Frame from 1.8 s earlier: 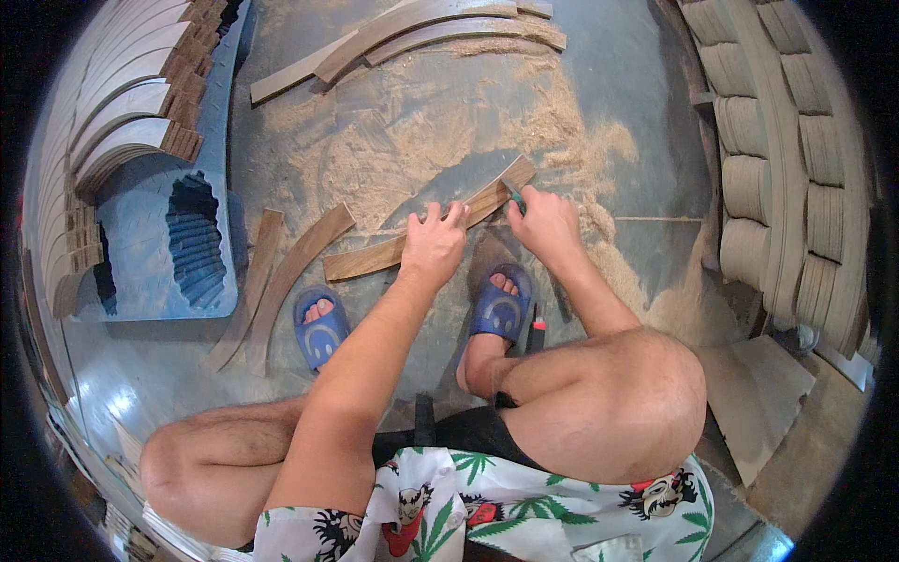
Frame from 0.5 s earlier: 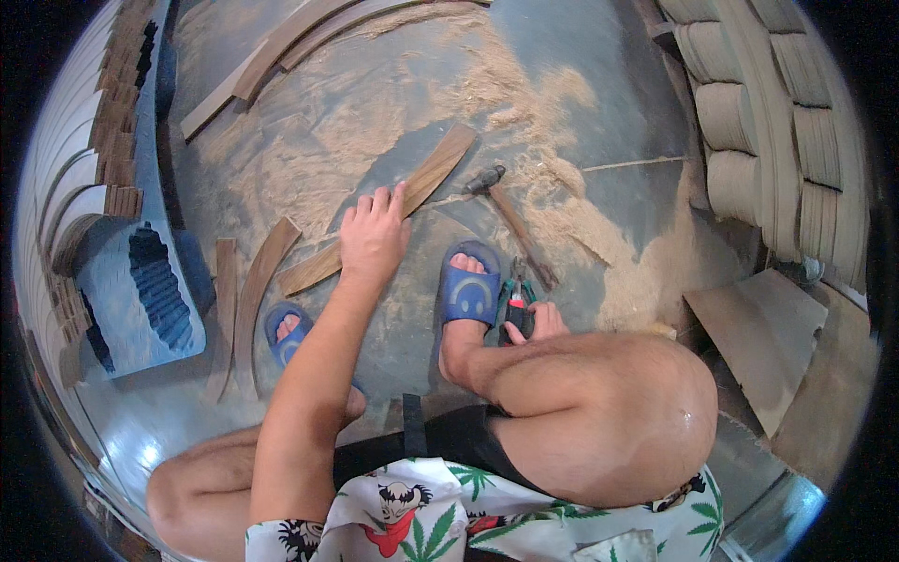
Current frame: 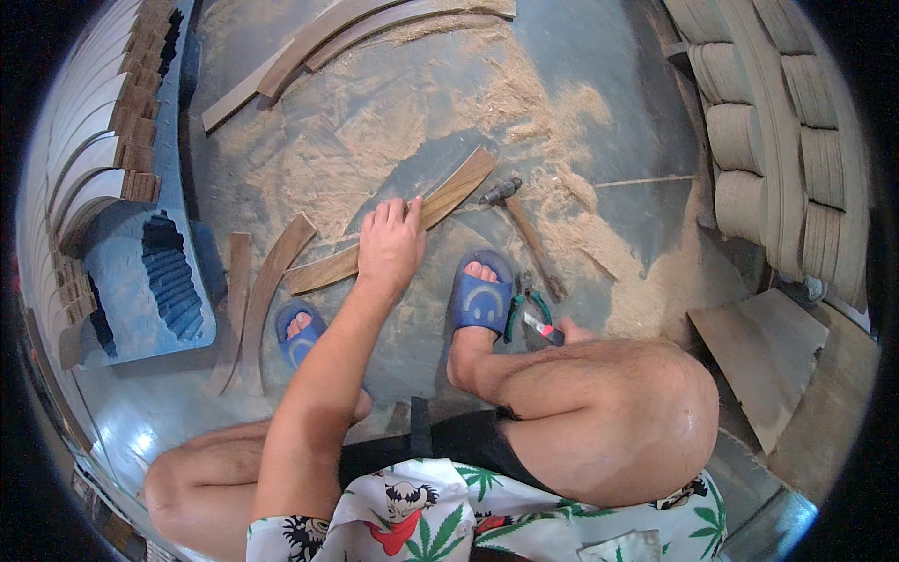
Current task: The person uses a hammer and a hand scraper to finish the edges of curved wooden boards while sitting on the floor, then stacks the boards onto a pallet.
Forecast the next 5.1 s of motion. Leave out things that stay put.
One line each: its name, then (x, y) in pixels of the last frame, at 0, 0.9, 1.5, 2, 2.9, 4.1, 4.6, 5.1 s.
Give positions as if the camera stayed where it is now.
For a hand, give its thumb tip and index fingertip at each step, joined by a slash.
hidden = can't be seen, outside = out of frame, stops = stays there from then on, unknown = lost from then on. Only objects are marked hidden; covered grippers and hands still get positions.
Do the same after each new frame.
curved wooden board: (414, 218) (401, 232) (401, 233) (396, 233) (399, 235) (396, 233) (397, 234) (407, 224)
red and black scraper knife: (542, 329) (486, 160) (483, 160) (483, 165) (504, 143) (500, 147) (500, 153) (533, 215)
right hand: (546, 349)/(560, 330) (498, 162)/(481, 150) (495, 162)/(474, 153) (481, 166)/(476, 156) (464, 159)/(459, 157) (470, 168)/(462, 167) (476, 155)/(471, 152) (507, 229)/(502, 225)

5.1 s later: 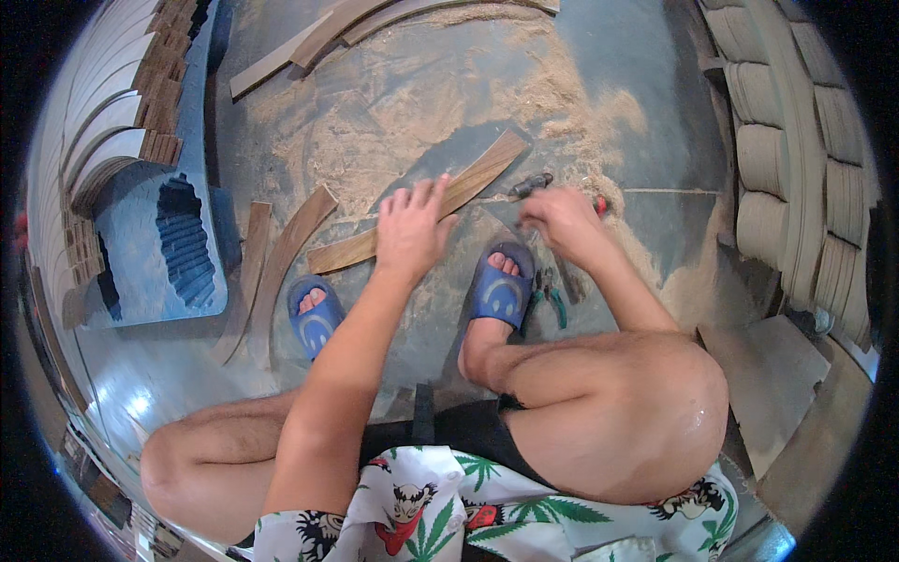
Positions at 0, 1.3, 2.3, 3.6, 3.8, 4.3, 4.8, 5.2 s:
curved wooden board: (433, 208) (484, 155) (491, 149) (496, 145) stops
wooden-handled hammer: (553, 239) (534, 185) (483, 223) (495, 219) (482, 234) (475, 216) (558, 169) (510, 212)
red and black scraper knife: (569, 212) (579, 320) stops
left hand: (442, 217)/(441, 177) (436, 218)/(421, 185) (423, 218)/(418, 190) (425, 219)/(411, 191) (426, 220)/(413, 191) (426, 219)/(412, 190) (433, 218)/(423, 186) (429, 218)/(426, 195)
right hand: (533, 223)/(528, 219) (544, 221)/(547, 197) (514, 244)/(509, 220) (521, 248)/(510, 221) (535, 243)/(509, 228) (518, 245)/(502, 217) (573, 191)/(566, 172) (546, 209)/(529, 197)

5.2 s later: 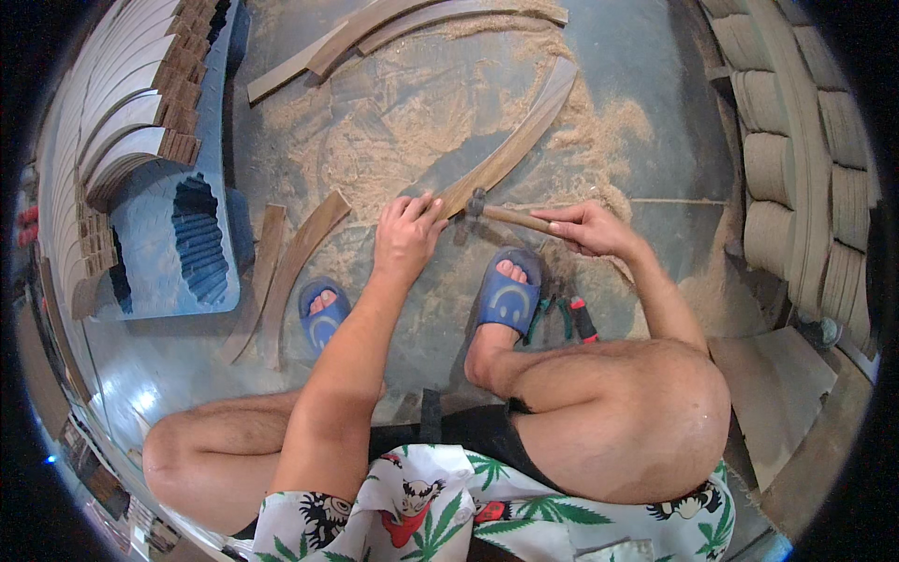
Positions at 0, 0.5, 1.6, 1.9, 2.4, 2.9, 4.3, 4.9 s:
curved wooden board: (511, 152) (511, 150) (513, 149) (512, 150) (510, 151) (517, 148) (466, 119) (469, 144)
wooden-handled hammer: (520, 219) (516, 223) (608, 141) (525, 211) (499, 229) (560, 218) (540, 223) (523, 224)
left hand: (441, 224)/(438, 202) (441, 224)/(438, 201) (441, 222)/(440, 200) (441, 222)/(440, 200) (440, 222)/(439, 201) (463, 220)/(457, 177) (447, 177)/(417, 184) (448, 238)/(440, 200)
right hand: (555, 217)/(538, 205) (551, 230)/(538, 211) (614, 176)/(617, 153) (552, 231)/(541, 215) (540, 245)/(528, 229) (567, 254)/(566, 232) (550, 260)/(552, 239) (542, 255)/(541, 226)

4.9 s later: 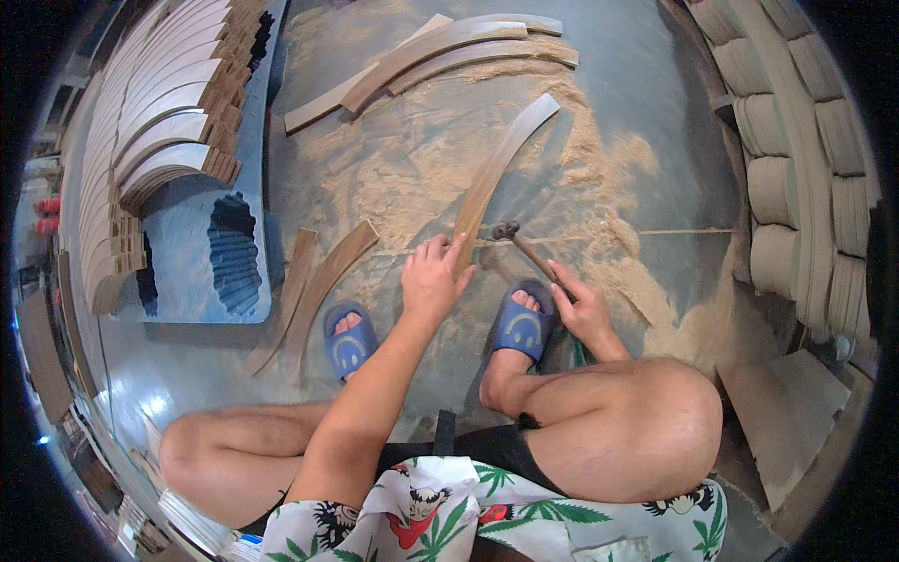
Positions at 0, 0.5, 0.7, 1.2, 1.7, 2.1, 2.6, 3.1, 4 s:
curved wooden board: (485, 183) (480, 186) (479, 188) (482, 184) (487, 176) (475, 195) (457, 256) (456, 258) (209, 169)
wooden-handled hammer: (534, 257) (508, 236) (509, 233) (509, 229) (563, 236) (571, 249) (545, 239) (550, 234) (579, 245)
left hand: (464, 270)/(457, 235) (466, 261)/(462, 229) (466, 262)/(462, 230) (465, 261)/(461, 229) (486, 209)/(465, 195) (470, 224)/(454, 205) (455, 287)/(452, 258) (455, 289)/(454, 262) (206, 187)/(213, 154)
right hand: (551, 286)/(550, 259) (538, 268)/(525, 240) (539, 266)/(528, 238) (536, 266)/(526, 236) (564, 277)/(571, 251) (567, 287)/(575, 263) (560, 275)/(563, 246) (562, 271)/(562, 242) (587, 276)/(586, 249)

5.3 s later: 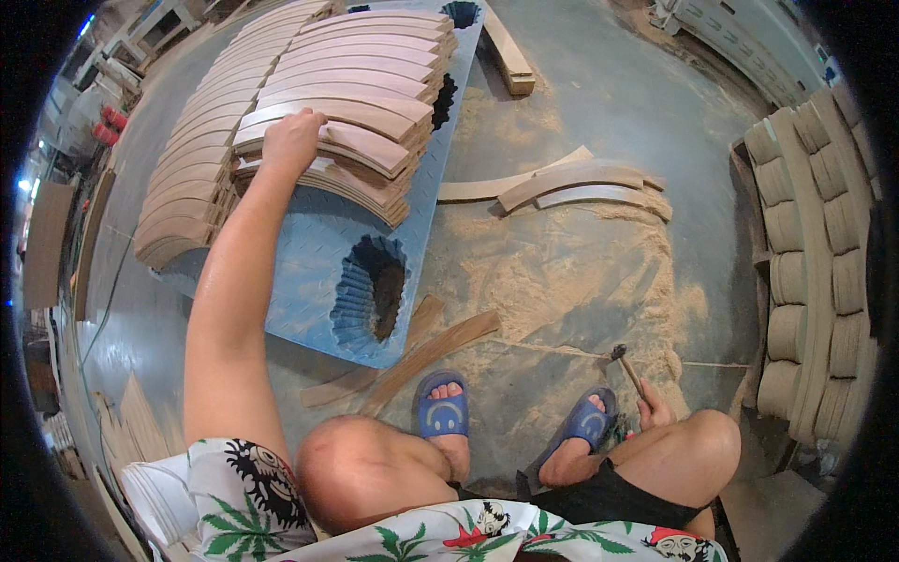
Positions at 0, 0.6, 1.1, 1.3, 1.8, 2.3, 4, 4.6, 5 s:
curved wooden board: (569, 176) (569, 176) (569, 176) (569, 176) (569, 176) (577, 174) (578, 232) stops
curved wooden board: (605, 194) (605, 194) (605, 194) (605, 194) (605, 194) (605, 194) (610, 195) (618, 189) (600, 284)
left hand: (318, 140)/(321, 123) (348, 117)/(338, 113) (485, 182)/(475, 173) (398, 165)/(384, 149) (432, 164)/(420, 148) (505, 211)/(491, 179) (549, 203)/(548, 182) (547, 201)/(549, 178) (549, 337)/(534, 310)

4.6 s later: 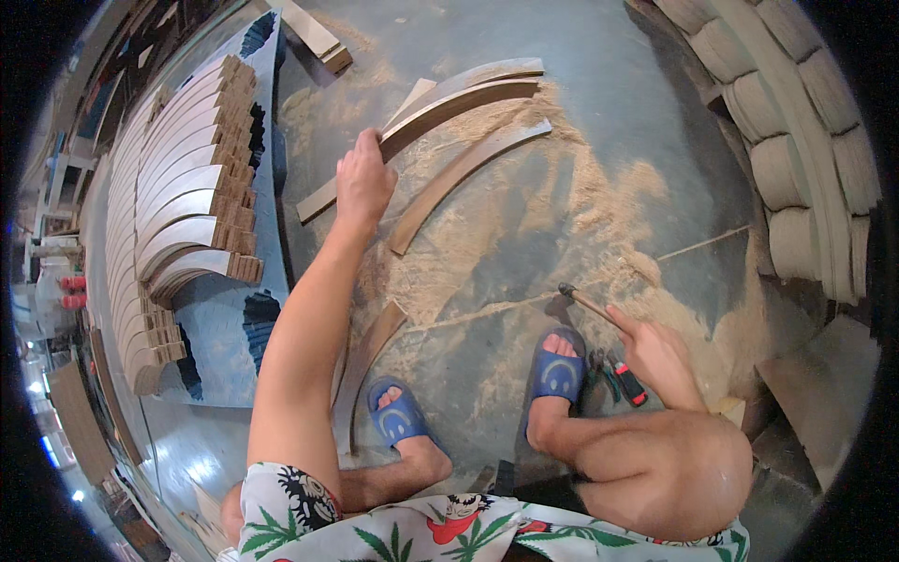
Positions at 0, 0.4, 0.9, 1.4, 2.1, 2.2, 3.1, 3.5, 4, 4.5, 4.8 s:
wooden-handled hammer: (593, 306) (583, 312) (579, 310) (588, 284) (533, 312) (522, 328) (571, 254) (561, 283) (516, 335) (524, 311) (589, 265)
curved wooden board: (452, 107) (500, 216) (501, 254) (520, 265) (526, 248) (520, 248) (517, 253) (519, 253) (522, 248) (522, 244) (518, 252)
left hand: (387, 167)/(374, 143) (473, 299)/(446, 277) (459, 335)/(450, 314) (475, 340)/(467, 320) (485, 326)/(472, 300) (486, 328)/(472, 302) (492, 327)/(474, 304) (490, 328)/(473, 305) (488, 330)/(473, 306) (494, 327)/(475, 306) (486, 327)/(470, 309)
right hand: (625, 336)/(614, 310) (615, 344)/(605, 316) (607, 342)/(600, 313) (604, 318)/(600, 291) (563, 330)/(553, 304) (558, 348)/(544, 323) (591, 285)/(582, 263) (587, 310)/(575, 289) (556, 356)/(538, 336) (568, 340)/(550, 315) (605, 305)/(600, 280)

